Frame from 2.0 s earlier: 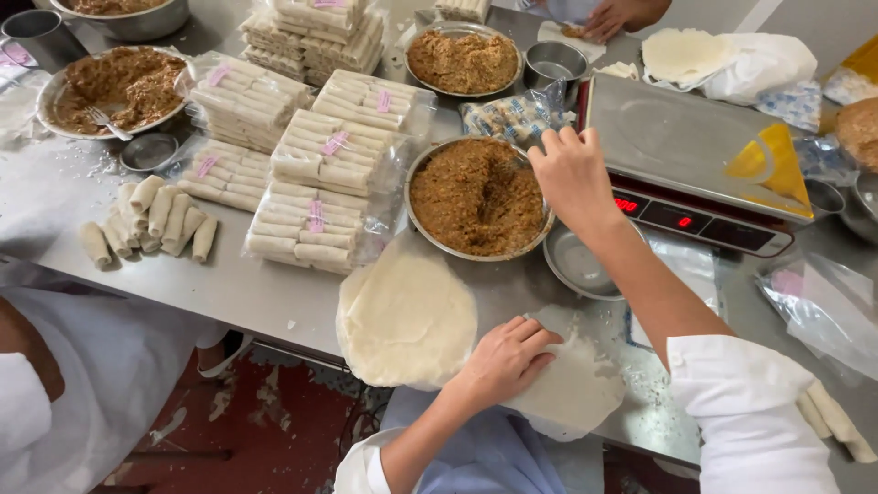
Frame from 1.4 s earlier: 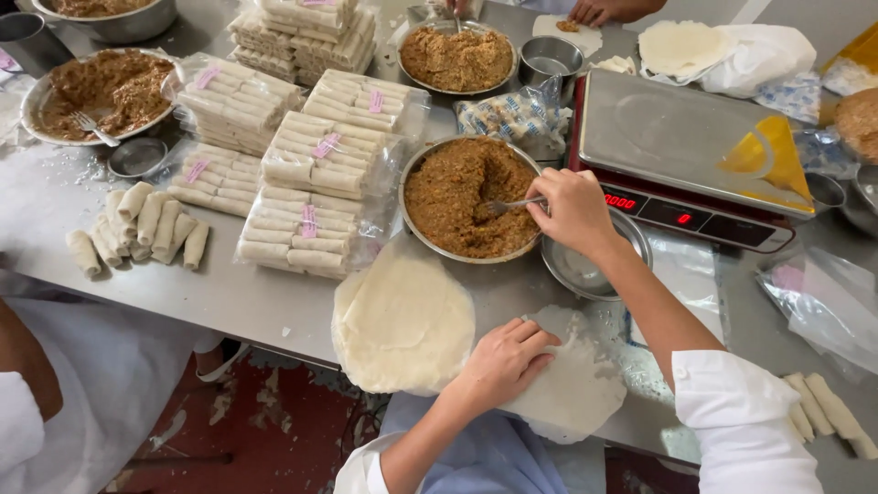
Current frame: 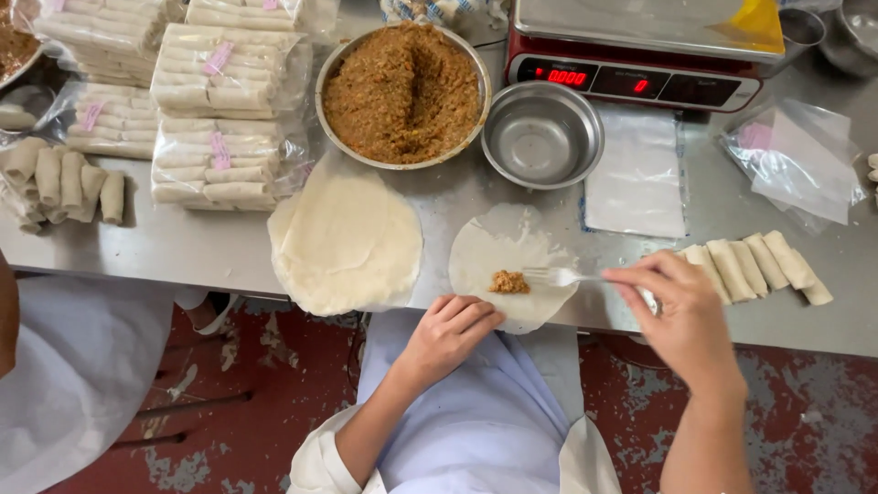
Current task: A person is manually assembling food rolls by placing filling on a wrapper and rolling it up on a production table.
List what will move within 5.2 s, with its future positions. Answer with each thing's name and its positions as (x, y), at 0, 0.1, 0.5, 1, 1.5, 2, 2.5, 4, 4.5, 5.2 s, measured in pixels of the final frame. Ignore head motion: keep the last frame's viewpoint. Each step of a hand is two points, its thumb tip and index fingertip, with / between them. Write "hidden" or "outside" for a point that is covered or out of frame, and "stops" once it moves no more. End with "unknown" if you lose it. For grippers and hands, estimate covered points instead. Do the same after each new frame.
metal fork: (569, 277) (548, 287) (511, 223) (465, 142) stops
spring roll wrapper: (513, 268) (513, 268) (517, 263) (519, 249) (514, 255) (511, 253) (515, 256) (516, 246) (513, 245) (514, 234)
left hand: (486, 314)/(499, 316) (488, 316)/(498, 316) (495, 315)/(493, 316) (504, 253)/(503, 249) (509, 284)/(505, 270) (506, 279)/(500, 270) (486, 294)/(488, 261) (503, 275)/(507, 272) (506, 251)/(506, 250) (502, 238)/(502, 230)
right hand: (616, 290)/(602, 275) (594, 297)/(581, 285) (576, 172)/(554, 168) (512, 192)/(497, 180) (516, 280)/(517, 267) (513, 280)/(519, 267) (525, 295)/(541, 257) (525, 274)/(517, 264) (515, 261)/(519, 254) (527, 232)/(528, 229)

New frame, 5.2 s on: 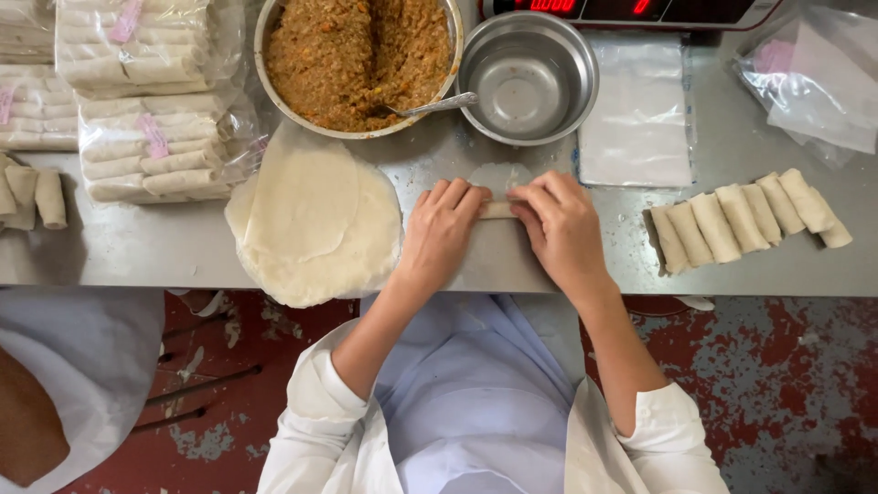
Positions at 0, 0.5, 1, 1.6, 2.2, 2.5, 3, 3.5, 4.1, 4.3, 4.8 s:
spring roll wrapper: (498, 206) (502, 190) (501, 183) (499, 220) (505, 221) (507, 217) (506, 219) (731, 223) (692, 230) stops
left hand: (486, 209)/(485, 200) (485, 190)/(487, 186) (484, 187)/(489, 178) (489, 227)/(494, 209) (487, 235)/(496, 214) (488, 237)/(496, 216) (486, 234)/(495, 206) (338, 230)/(328, 207) (289, 196)/(255, 175) (327, 197)/(284, 177) (350, 204)/(332, 201)
right hand: (512, 202)/(513, 199) (519, 185)/(514, 183) (511, 183)/(513, 173) (507, 255)/(506, 245) outside outside (512, 297)/(510, 283) (707, 237)/(724, 218) (620, 241)/(615, 230) (500, 254)/(486, 242) (489, 259)/(476, 250)

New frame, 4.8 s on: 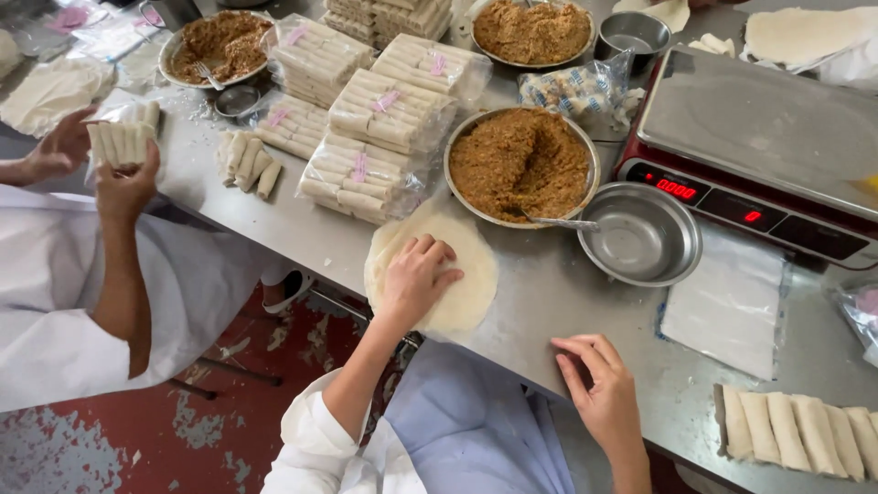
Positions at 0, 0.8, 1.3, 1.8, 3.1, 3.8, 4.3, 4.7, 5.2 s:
metal fork: (558, 222) (558, 222) (558, 222) (558, 222) (541, 206) (549, 196) (543, 201) (567, 184) (587, 361)
spring roll wrapper: (434, 272) (586, 335) (563, 324) (562, 332) stops
left hand: (460, 269)/(448, 261) (548, 304)/(556, 304) (519, 360)/(520, 361) (526, 349)/(529, 328) (534, 326)/(538, 312) (536, 321)/(537, 312) (536, 321)/(537, 311) (536, 324)/(538, 312) (522, 396)/(523, 373)
right hand: (561, 358)/(551, 346) (599, 338)/(612, 338) (607, 381)/(590, 361) (594, 266)/(614, 247) (562, 203)/(564, 212) (566, 193)/(571, 203) (552, 204)/(556, 210) (583, 193)/(584, 198) (613, 384)/(601, 375)

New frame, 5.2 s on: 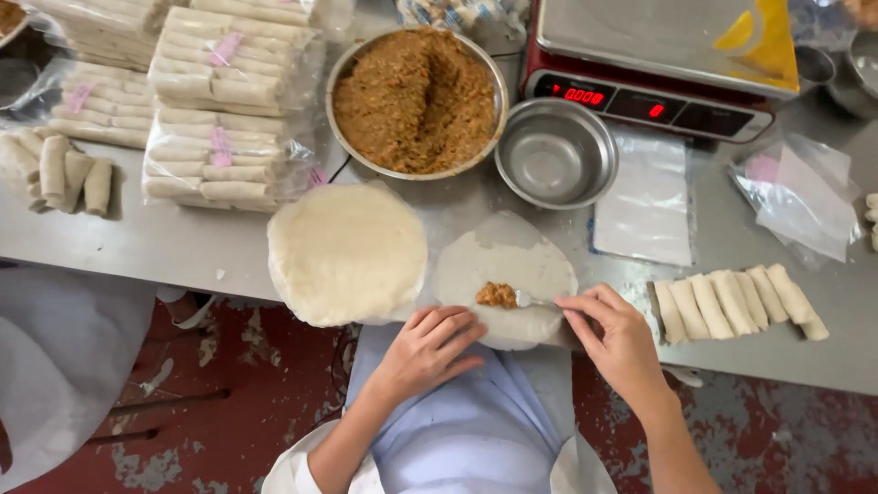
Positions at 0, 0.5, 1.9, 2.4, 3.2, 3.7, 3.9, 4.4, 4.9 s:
metal fork: (540, 301) (566, 296) (484, 152) stops
spring roll wrapper: (505, 280) (505, 280) (512, 272) (511, 265) (507, 268) (509, 267) (513, 264) (515, 253) (510, 251)
left hand: (486, 354)/(482, 331) (485, 337)/(484, 332) (504, 303)/(498, 289) (506, 289)/(499, 278) (484, 313)/(477, 271) (451, 282)/(449, 279) (470, 267)/(477, 269) (506, 288)/(504, 275) (506, 289)/(502, 279)
right hand: (568, 315)/(555, 309) (604, 306)/(592, 304) (517, 304)/(516, 287) (513, 294)/(518, 282) (513, 323)/(536, 273) (568, 295)/(554, 282) (552, 289)/(539, 280) (521, 277)/(525, 264) (524, 275)/(513, 268)

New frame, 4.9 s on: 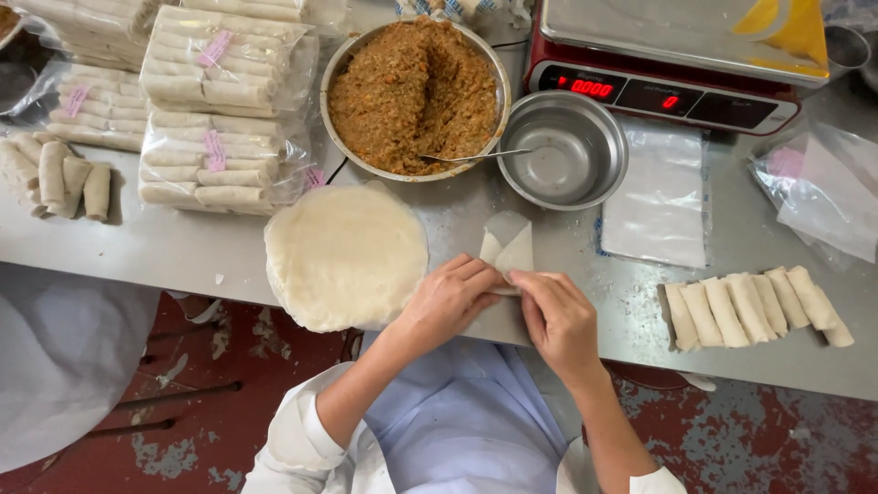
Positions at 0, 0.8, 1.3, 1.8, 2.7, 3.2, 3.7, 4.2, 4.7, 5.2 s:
spring roll wrapper: (506, 261) (508, 255) (510, 251) (512, 241) (515, 276) (508, 268) (517, 323) (519, 327) (506, 323) (717, 330)
left hand: (503, 298)/(500, 287) (501, 262)/(494, 262) (496, 259)/(491, 257) (499, 255)/(495, 240) (502, 282)/(500, 266) (497, 282)/(505, 245) (520, 344)/(523, 306) (524, 336)/(531, 314) (493, 329)/(485, 271) (508, 331)/(521, 309)
right hand: (520, 285)/(509, 278) (511, 271)/(516, 262) (522, 262)/(519, 253) (526, 252)/(522, 239) (526, 283)/(520, 269) (511, 276)/(515, 266) (532, 341)/(542, 303) (525, 334)/(540, 303) (502, 338)/(513, 298) (712, 350)/(732, 327)

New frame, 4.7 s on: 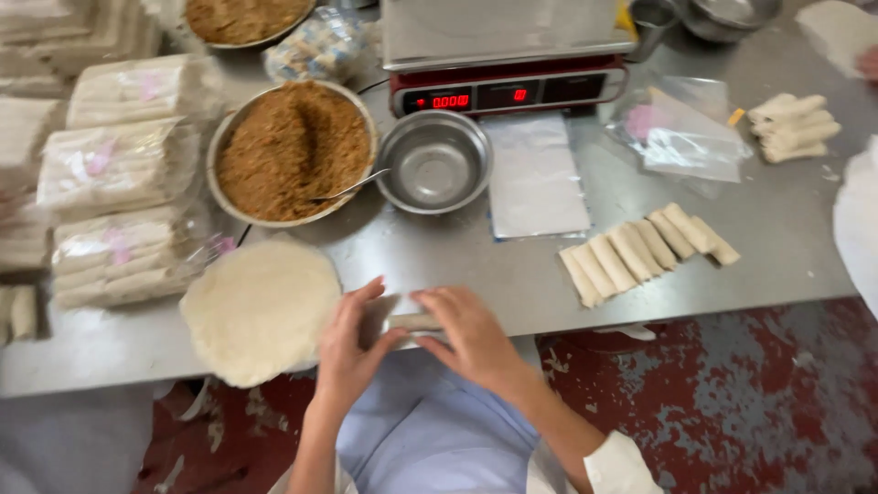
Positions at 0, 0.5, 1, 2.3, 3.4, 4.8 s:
spring roll wrapper: (414, 322) (590, 274) (655, 246) hidden hidden hidden
clear plastic bag: (536, 176) (536, 176) (536, 176) (536, 176) (528, 168) (538, 333)
left hand: (405, 331)/(383, 280) (415, 329)/(422, 305) (415, 346)/(426, 326) (418, 352)/(428, 330) (435, 353)/(443, 333) (390, 365)/(466, 348)
right hand: (416, 336)/(412, 297) (593, 294)/(599, 268) (640, 250)/(650, 228) (533, 230)/(532, 211) (535, 218)/(551, 215) (643, 309)/(631, 300)

